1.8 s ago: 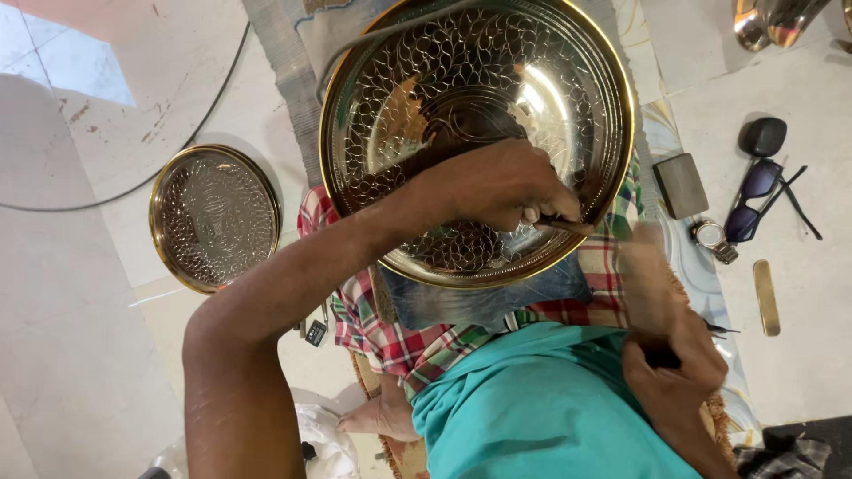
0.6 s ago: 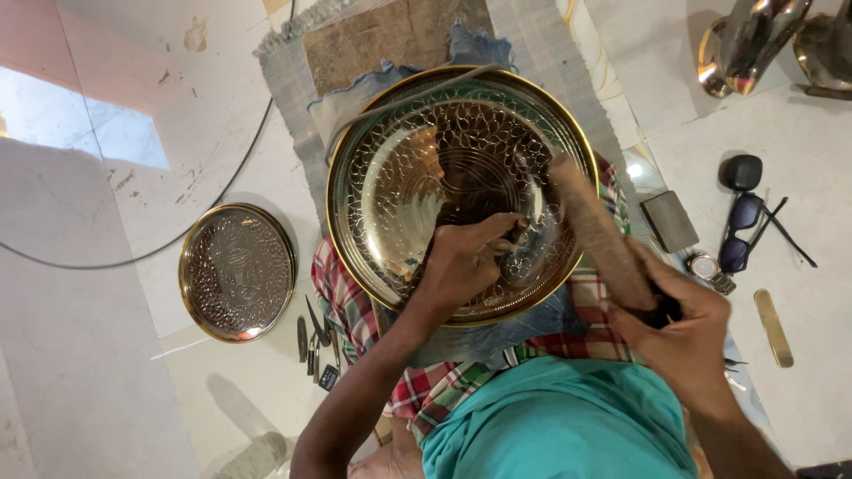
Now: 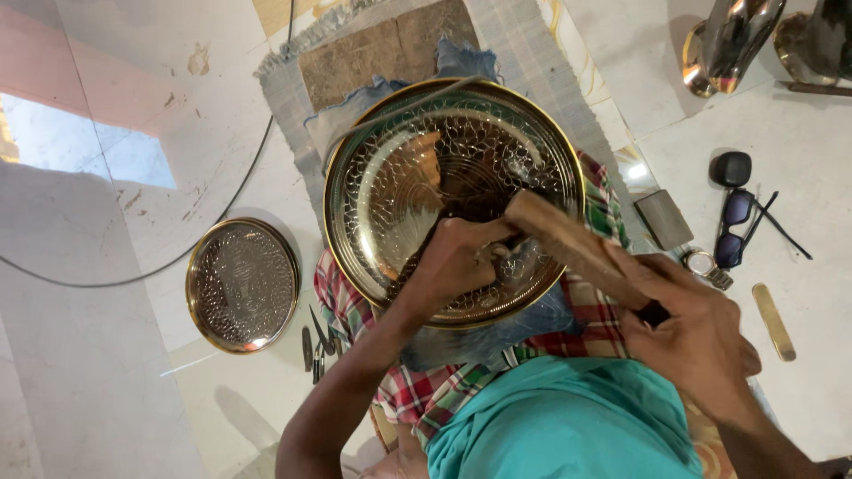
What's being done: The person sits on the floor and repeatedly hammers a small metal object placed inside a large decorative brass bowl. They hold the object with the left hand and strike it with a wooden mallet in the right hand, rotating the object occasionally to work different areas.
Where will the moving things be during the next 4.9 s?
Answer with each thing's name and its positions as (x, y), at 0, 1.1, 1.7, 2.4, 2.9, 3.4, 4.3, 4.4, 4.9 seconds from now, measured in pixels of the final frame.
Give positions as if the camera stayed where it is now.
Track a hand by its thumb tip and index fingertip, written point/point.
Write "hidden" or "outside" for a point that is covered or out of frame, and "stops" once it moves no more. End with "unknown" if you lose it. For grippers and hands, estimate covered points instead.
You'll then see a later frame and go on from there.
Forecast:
wooden mallet stick: (606, 266) (625, 310) (638, 255) (621, 220) (578, 238) (613, 252) (625, 325) (638, 323) (606, 220)
small metal chisel: (506, 245) (529, 253) (513, 250) (482, 260) (494, 253) (494, 260) (528, 273) (525, 270) (493, 263)
left hand: (512, 254)/(525, 232) (495, 255)/(546, 245) (493, 258)/(527, 235) (475, 267)/(489, 246) (478, 259)/(493, 236) (496, 258)/(509, 237) (503, 280)/(546, 269) (505, 276)/(546, 263) (480, 273)/(493, 244)
right hand: (629, 315)/(634, 249) (623, 352)/(647, 299) (635, 313)/(645, 254) (625, 255)/(562, 183) (620, 277)/(584, 209) (626, 288)/(591, 223) (626, 368)/(645, 314) (632, 362)/(652, 307) (617, 281)/(584, 205)

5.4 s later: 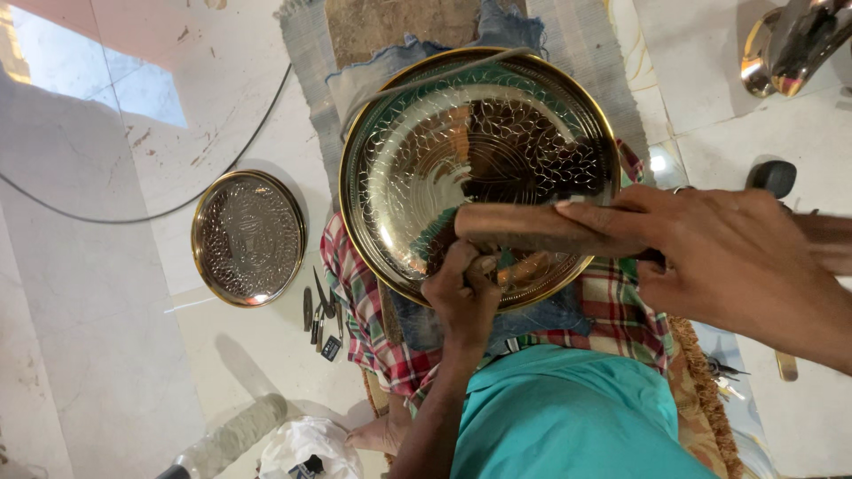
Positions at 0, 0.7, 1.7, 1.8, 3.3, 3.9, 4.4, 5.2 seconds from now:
wooden mallet stick: (639, 232) (596, 216) (641, 322) (676, 335) (579, 207) (633, 232) (621, 227) (630, 337)
small metal chisel: (481, 263) (500, 250) (526, 262) (530, 268) (494, 257) (492, 265) (516, 256) (539, 264)
left hand: (476, 257)/(485, 251) (500, 264)/(507, 231) (528, 276)/(546, 255) (526, 282)/(552, 260) (484, 256)/(491, 246) (481, 274)/(503, 244) (487, 260)/(517, 237) (545, 265)/(560, 265)
right hand: (664, 269)/(582, 202) (645, 262)/(597, 211) (635, 364)/(660, 307) (633, 364)/(668, 316) (619, 255)/(567, 178) (637, 263)/(568, 197) (646, 291)/(639, 213) (633, 395)/(659, 343)

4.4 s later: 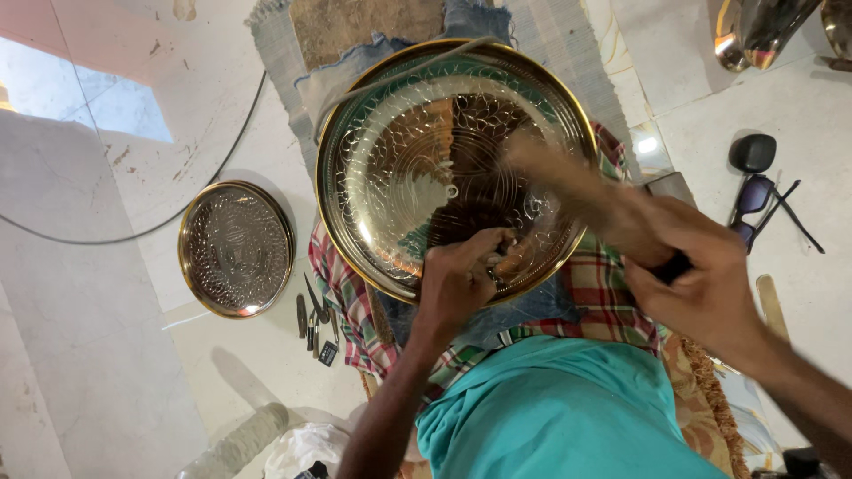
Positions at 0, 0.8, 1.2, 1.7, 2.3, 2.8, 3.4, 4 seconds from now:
wooden mallet stick: (606, 210) (625, 320) (629, 281) (607, 242) (574, 206) (611, 189) (614, 206) (620, 273)
small metal chisel: (505, 247) (527, 253) (500, 247) (499, 251) (483, 258) (482, 259) (490, 258) (515, 256)
left hand: (477, 254)/(505, 229) (534, 254)/(549, 253) (493, 258)/(501, 236) (474, 268)/(496, 235) (479, 260)/(481, 258) (482, 262)/(483, 258) (483, 258)/(488, 246) (507, 268)/(532, 242)
right hand: (635, 273)/(621, 196) (631, 377)/(654, 324) (624, 325)/(646, 262) (639, 279)/(606, 208) (617, 247)/(543, 175) (607, 233)/(515, 185) (629, 240)/(547, 181) (639, 329)/(638, 247)

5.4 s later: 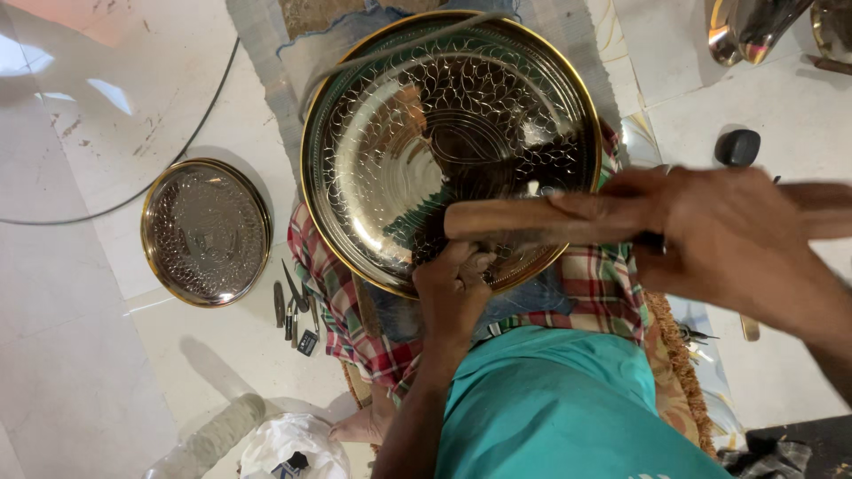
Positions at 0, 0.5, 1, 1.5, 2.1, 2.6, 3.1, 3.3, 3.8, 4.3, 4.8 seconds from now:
wooden mallet stick: (639, 218) (616, 181) (570, 171) (595, 197) (628, 265) (609, 330) (569, 247) (557, 206) (589, 160) (644, 303) (678, 364)
small metal chisel: (481, 257) (472, 248) (476, 257) (486, 249) (511, 251) (541, 275) (482, 251) (479, 251) (507, 238) (542, 259) (555, 278)
left hand: (472, 256)/(487, 238) (475, 256)/(470, 248) (475, 260)/(474, 254) (482, 262)/(487, 239) (497, 268)/(527, 239) (507, 277)/(550, 275) (480, 259)/(480, 239) (477, 258)/(478, 246) (501, 267)/(515, 240) (517, 272)/(551, 259) (518, 280)/(535, 274)
right hand: (637, 239)/(571, 185) (620, 229)/(541, 164) (592, 215)/(498, 170) (608, 226)/(532, 151) (649, 309)/(634, 234) (619, 379)/(640, 331) (599, 297)/(583, 225) (576, 241)/(526, 180) (633, 239)/(593, 175) (646, 350)/(661, 294) (648, 387)/(673, 342)

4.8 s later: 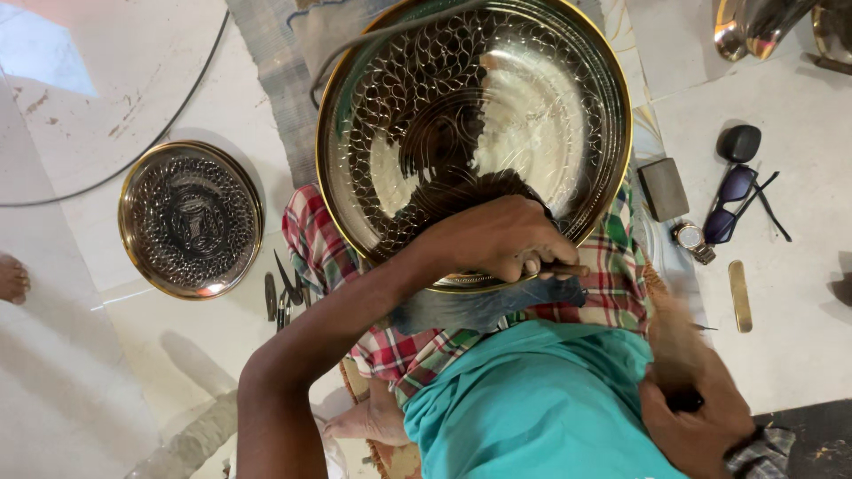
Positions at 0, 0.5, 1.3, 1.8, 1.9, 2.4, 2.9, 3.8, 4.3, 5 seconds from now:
wooden mallet stick: (675, 357) (669, 300) (656, 211) (631, 242) (617, 241) (632, 259) (596, 247) (578, 165) (566, 181) (562, 182)
small metal chisel: (562, 270) (486, 207) (398, 186) (527, 206) (532, 210) (536, 222) (531, 223) (493, 211) (461, 235) (493, 211)
left hand: (524, 272)/(542, 266) (494, 201)/(506, 185) (424, 168)/(424, 148) (503, 210)/(553, 188) (506, 212)/(556, 201) (514, 218)/(538, 217) (512, 219)/(551, 215) (480, 231)/(487, 189) (460, 227)/(460, 201) (463, 231)/(490, 196)
right hand: (645, 379)/(670, 334) (628, 326)/(645, 311) (598, 245)/(612, 232) (596, 307)/(605, 286) (588, 308)/(600, 282) (593, 305)/(635, 263) (595, 296)/(617, 255) (628, 228)/(608, 145) (644, 206)/(567, 150) (614, 251)/(594, 166)

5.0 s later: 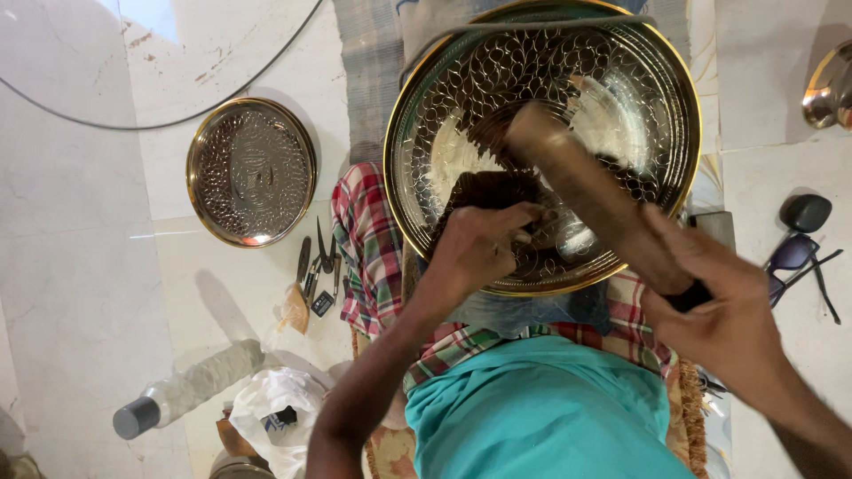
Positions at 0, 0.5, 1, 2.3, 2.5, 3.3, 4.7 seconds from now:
wooden mallet stick: (612, 213) (639, 285) (645, 245) (536, 195) (555, 189) (561, 209) (633, 269)
small metal chisel: (535, 226) (546, 237) (538, 235) (484, 238) (488, 237) (497, 237) (531, 247)
left hand: (501, 239)/(536, 211) (507, 236)/(571, 222) (500, 241)/(551, 216) (489, 250)/(489, 233) (487, 242)/(489, 233) (491, 251)/(505, 228) (517, 252)/(549, 237)
right hand: (650, 292)/(650, 204) (628, 347)/(667, 292) (642, 317)/(667, 255) (607, 240)/(518, 173) (609, 238)/(519, 171) (629, 259)/(584, 176) (612, 333)/(652, 275)

